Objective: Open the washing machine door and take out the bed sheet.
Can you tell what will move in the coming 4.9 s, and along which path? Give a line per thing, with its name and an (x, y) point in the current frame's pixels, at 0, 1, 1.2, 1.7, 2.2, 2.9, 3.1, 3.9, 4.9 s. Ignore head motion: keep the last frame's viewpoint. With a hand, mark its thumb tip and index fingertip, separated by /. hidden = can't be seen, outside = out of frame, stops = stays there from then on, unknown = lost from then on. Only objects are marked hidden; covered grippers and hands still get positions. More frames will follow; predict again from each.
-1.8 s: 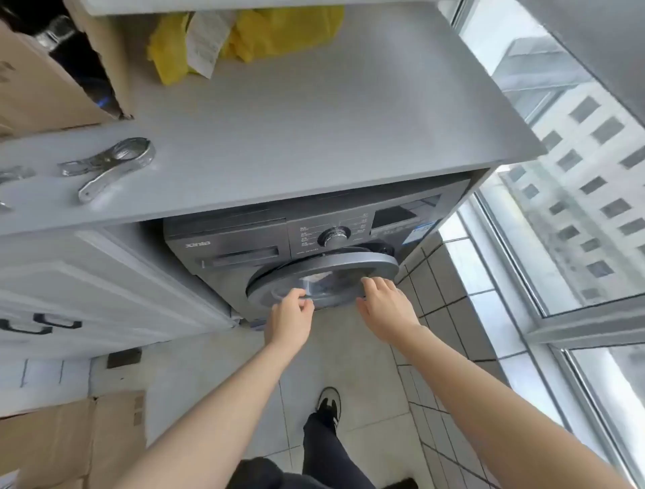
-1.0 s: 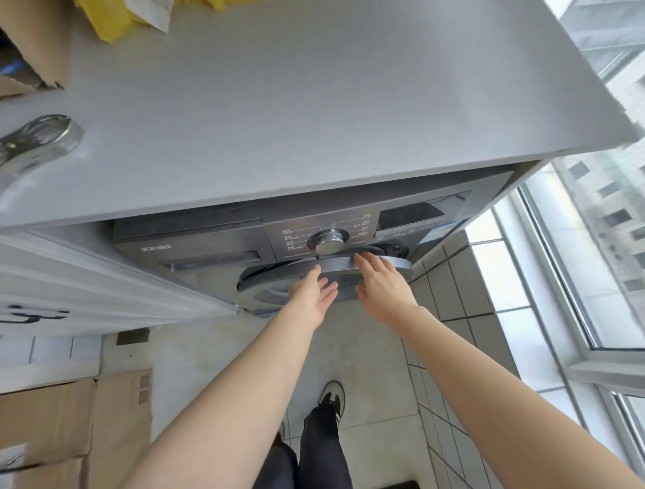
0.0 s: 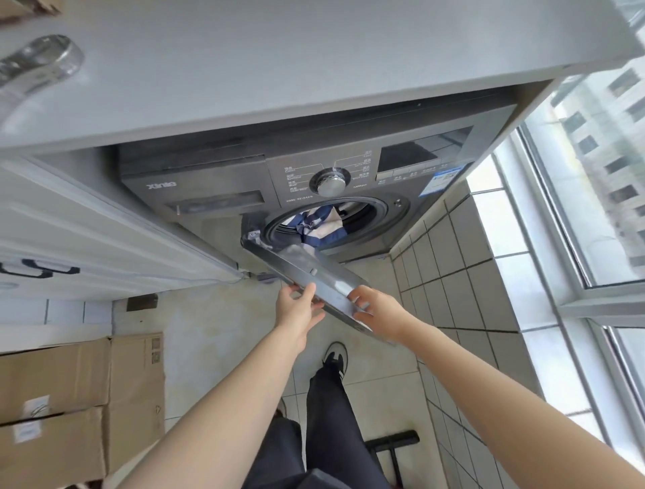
round washing machine door: (312, 281) (245, 342) (232, 342) (217, 332) (221, 333) (206, 324) stops
pink bed sheet with navy trim: (317, 226) (317, 226) (317, 226) (317, 226) (317, 226) (317, 226) (317, 226) (309, 208) (310, 253)
left hand: (312, 286)/(306, 285) (214, 355)/(212, 333) (193, 357)/(193, 338) (168, 354)/(168, 342) (196, 321)/(196, 299) (298, 268)/(301, 249) (297, 253)/(299, 232) (288, 228)/(292, 219) (298, 273)/(297, 273)
right hand: (356, 314)/(351, 300) (218, 405)/(232, 377) (192, 404)/(210, 377) (164, 388)/(181, 373) (271, 351)/(279, 339) (340, 278)/(343, 264) (335, 258)/(336, 239) (327, 233)/(320, 219) (341, 295)/(334, 288)

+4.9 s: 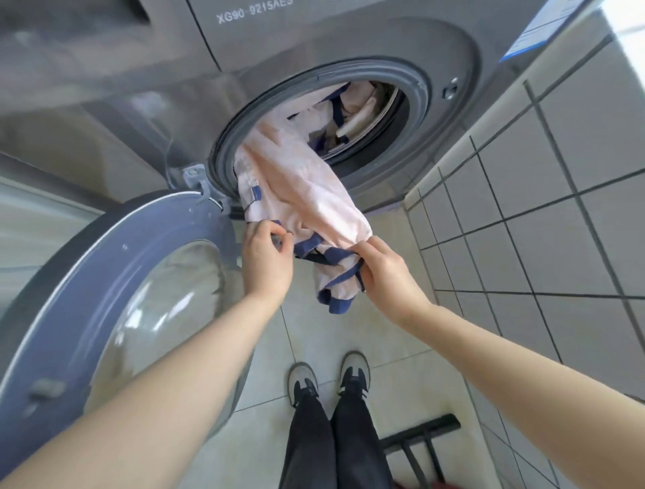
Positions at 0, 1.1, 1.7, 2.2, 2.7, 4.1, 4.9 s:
pink bed sheet with navy trim: (302, 197) (292, 205) (296, 209) (309, 207) (305, 221) (292, 226) (334, 228)
left hand: (285, 234)/(283, 235) (305, 270)/(313, 268) (272, 223)/(237, 225) (301, 199)/(269, 201) (310, 252)/(291, 206) (277, 295)/(283, 297) (320, 225)/(337, 241)
right hand: (363, 263)/(349, 254) (337, 265)/(305, 232) (355, 280)/(328, 273) (347, 303)/(328, 292) (361, 338)/(312, 315) (327, 267)/(323, 242) (390, 307)/(371, 243)

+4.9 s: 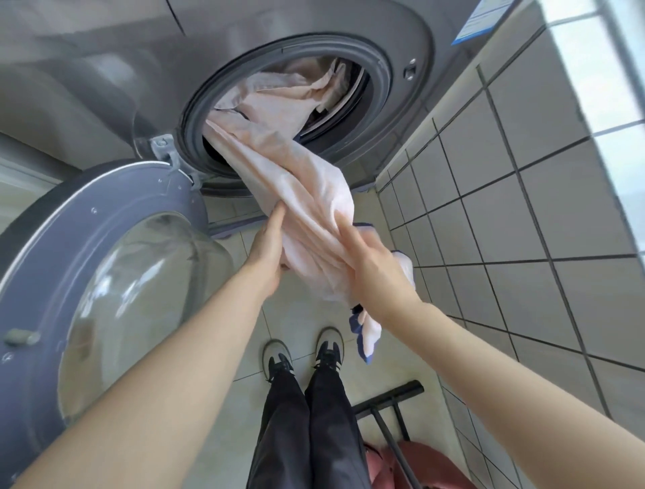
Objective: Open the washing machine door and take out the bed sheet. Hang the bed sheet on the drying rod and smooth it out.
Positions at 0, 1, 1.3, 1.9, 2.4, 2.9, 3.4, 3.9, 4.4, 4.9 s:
pink bed sheet with navy trim: (300, 197) (269, 201) (267, 192) (257, 179) (233, 185) (32, 292) hidden hidden hidden hidden
left hand: (288, 196)/(305, 213) (307, 259)/(267, 227) (283, 280)/(290, 257) (299, 211)/(292, 215) (251, 278)/(230, 260) unknown
right hand: (353, 272)/(335, 212) (270, 205)/(299, 206) (279, 240)/(292, 222) (277, 259)/(285, 220) (273, 273)/(226, 163) (130, 381)/(4, 206) outside unknown

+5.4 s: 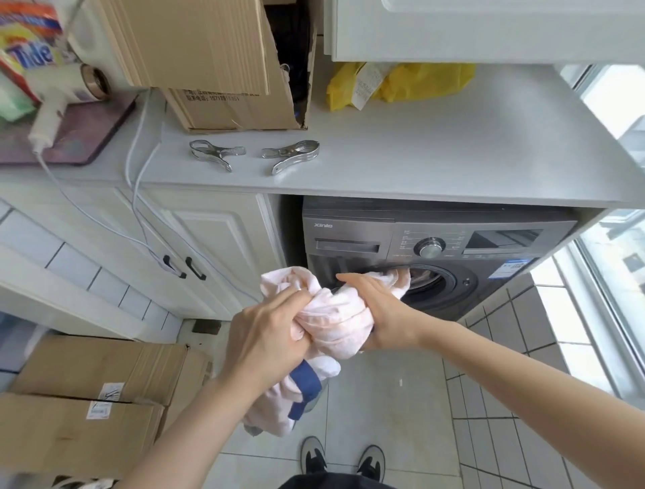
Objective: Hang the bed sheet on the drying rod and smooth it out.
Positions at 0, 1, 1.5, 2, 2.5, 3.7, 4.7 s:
pink bed sheet with navy trim: (321, 328) (291, 315) (309, 335) (303, 309) (293, 319) (317, 346) (269, 332)
left hand: (299, 327)/(307, 312) (286, 333)/(286, 277) (320, 308)/(324, 287) (289, 293)/(299, 257) (264, 293)/(252, 249) (330, 334)/(317, 314) (234, 331)/(209, 329)
right hand: (346, 351)/(338, 277) (367, 289)/(363, 266) (342, 304)/(347, 274) (323, 333)/(330, 282) (357, 301)/(360, 296) (349, 335)/(341, 287) (354, 295)/(355, 278)

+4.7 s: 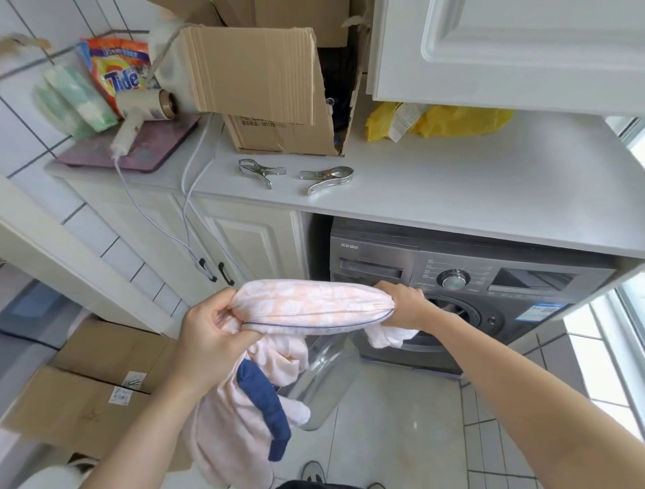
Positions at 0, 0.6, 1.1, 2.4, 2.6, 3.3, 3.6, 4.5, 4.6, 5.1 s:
pink bed sheet with navy trim: (287, 338) (276, 333) (313, 333) (311, 289) (317, 283) (342, 283) (350, 284) (383, 318) (410, 315) outside
left hand: (257, 329)/(236, 324) (226, 309)/(205, 302) (296, 296)/(298, 268) (296, 247)/(296, 216) (309, 230)/(308, 201) (295, 242)/(299, 207) (288, 251)/(305, 216) (350, 232)/(388, 191) (372, 219)/(412, 170) (625, 19)/outside
right hand: (372, 315)/(375, 299) (399, 302)/(413, 281) (341, 315)/(334, 276) (324, 354)/(329, 297) (337, 347)/(338, 292) (431, 301)/(434, 299) (455, 282)/(459, 276) (599, 229)/(573, 240) outside/(639, 217) unknown

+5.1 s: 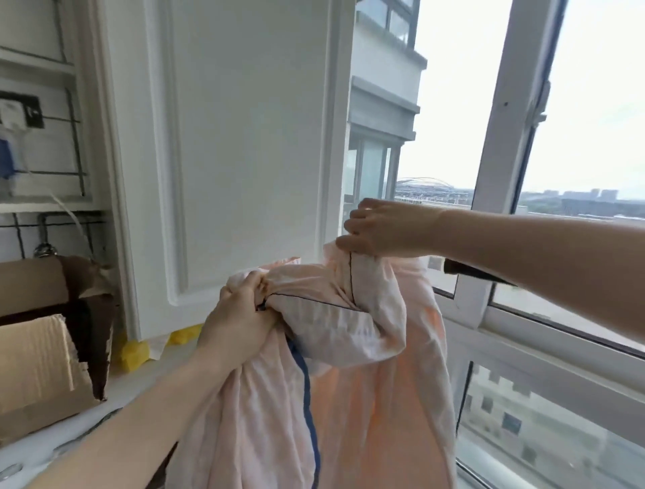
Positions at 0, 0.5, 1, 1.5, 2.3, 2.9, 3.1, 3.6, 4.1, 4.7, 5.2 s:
pink bed sheet with navy trim: (322, 358) (368, 266) (433, 230) (547, 243) outside outside outside outside outside outside outside
left hand: (271, 309)/(277, 276) (316, 201)/(304, 192) (387, 151)/(373, 135) (507, 156)/(481, 145) (579, 358)/(584, 273) outside outside outside (595, 365)/(577, 365) (611, 368)/(604, 379) outside
right hand: (364, 236)/(352, 238) (493, 146)/(477, 141) (568, 168)/(582, 145) outside outside outside outside outside outside outside outside

